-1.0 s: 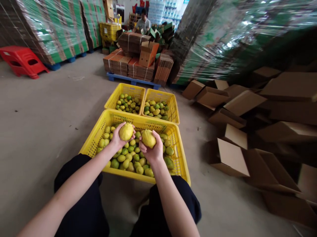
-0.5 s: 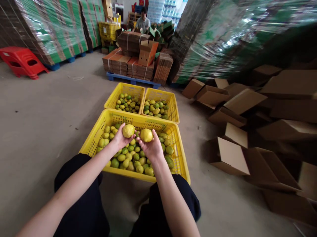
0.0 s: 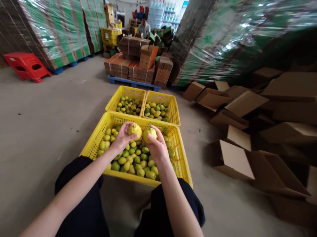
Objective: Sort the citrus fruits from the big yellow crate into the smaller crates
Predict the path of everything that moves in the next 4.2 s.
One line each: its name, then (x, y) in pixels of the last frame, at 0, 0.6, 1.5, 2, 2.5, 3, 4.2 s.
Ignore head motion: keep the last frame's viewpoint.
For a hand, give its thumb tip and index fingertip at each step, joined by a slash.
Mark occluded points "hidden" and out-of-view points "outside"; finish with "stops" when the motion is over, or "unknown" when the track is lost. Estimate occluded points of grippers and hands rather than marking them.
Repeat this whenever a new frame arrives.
yellow lemon: (135, 132) (131, 133) (131, 141) (139, 143) (135, 133) (134, 130) (131, 136)
large yellow lemon: (150, 136) (145, 137) (139, 139) (143, 137) (148, 136) (145, 133) (155, 139)
left hand: (139, 136)/(133, 124) (135, 128)/(133, 126) (129, 133)/(136, 127) (137, 136)/(140, 136) (141, 137)/(138, 126) (133, 124)/(136, 122) (132, 127)/(135, 130)
right hand: (148, 133)/(151, 126) (150, 131)/(145, 133) (128, 141)/(137, 132) unknown

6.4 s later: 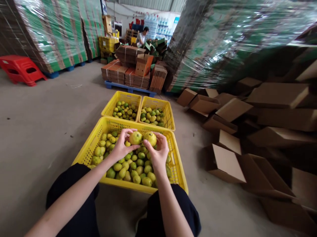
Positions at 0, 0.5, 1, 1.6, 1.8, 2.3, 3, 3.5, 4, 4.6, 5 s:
yellow lemon: (135, 138) (136, 137) (128, 140) (130, 141) (128, 143) (129, 151) (128, 154) (127, 145) (128, 141) (125, 136) (124, 140)
large yellow lemon: (150, 140) (150, 140) (140, 146) (145, 146) (145, 147) (146, 153) (145, 157) (143, 148) (146, 146) (152, 142) (137, 144)
left hand: (140, 146)/(133, 133) (132, 138)/(133, 131) (133, 137)/(130, 137) (129, 131)/(133, 134) (130, 132)/(134, 138) (132, 147)/(135, 149) (132, 152)/(132, 155) (128, 135)/(130, 138) (127, 133)/(131, 134) (124, 129)/(131, 124) (120, 129)/(124, 124)
right hand: (145, 141)/(153, 134) (155, 136)/(153, 135) (137, 140)/(141, 142) (150, 135)/(144, 140) (149, 136)/(144, 139) (149, 143)/(141, 147) (145, 146)/(137, 152) (149, 138)/(141, 141) (148, 138)/(145, 137) (158, 135)/(153, 129) (146, 135)/(141, 133)

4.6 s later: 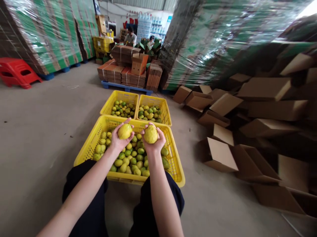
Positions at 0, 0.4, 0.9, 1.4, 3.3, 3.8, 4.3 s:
large yellow lemon: (151, 134) (137, 137) (137, 139) (145, 139) hidden hidden hidden
left hand: (124, 125)/(130, 119) (120, 125)/(123, 120) (122, 127)/(124, 125) (120, 130)/(123, 128) (116, 151)/(116, 148) (116, 156)/(121, 152) (115, 164)/(118, 152)
right hand: (156, 127)/(151, 123) (145, 129)/(140, 127) (143, 130)/(140, 128) (150, 133)/(149, 131) unknown

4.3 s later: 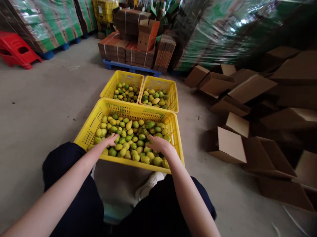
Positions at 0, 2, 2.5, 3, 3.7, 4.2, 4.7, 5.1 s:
large green citrus fruit: hidden (144, 126) (166, 114) (159, 116) (137, 125) (147, 120) (134, 123) (135, 128)
left hand: (115, 148)/(119, 137) (135, 126)/(134, 131) unknown
right hand: (147, 146)/(147, 138) (135, 130)/(141, 120) (158, 115)/(162, 112) (146, 119)/(155, 113) (138, 126)/(139, 117) (147, 124)/(156, 115) (132, 131)/(142, 117) (142, 120)/(137, 128)

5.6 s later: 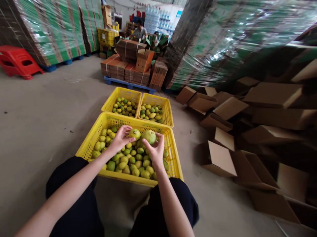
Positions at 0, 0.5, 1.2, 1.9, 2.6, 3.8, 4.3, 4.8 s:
large green citrus fruit: (149, 138) (140, 139) (143, 141) (142, 144) (142, 144) (145, 137) (148, 141) (144, 141)
left hand: (136, 140)/(131, 130) (132, 132)/(132, 131) (130, 131)/(133, 131) (132, 132)/(135, 135) (128, 132)/(134, 139) (128, 126)/(132, 130) (131, 130)/(134, 133) (128, 129)/(134, 131)
right hand: (143, 140)/(153, 136) (143, 138)/(144, 136) (146, 135)/(145, 136) (145, 136)/(139, 139) (147, 136)/(141, 139) (149, 135)/(144, 134) (154, 134)/(148, 135) (151, 133)/(146, 134)

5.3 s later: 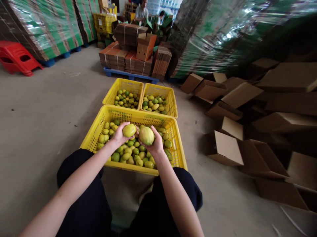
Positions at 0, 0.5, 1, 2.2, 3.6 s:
large green citrus fruit: (146, 136) (147, 132) (149, 129) (147, 130) (146, 135)
small yellow-green lemon: (129, 130) (131, 127) (133, 127) (135, 125) (131, 130)

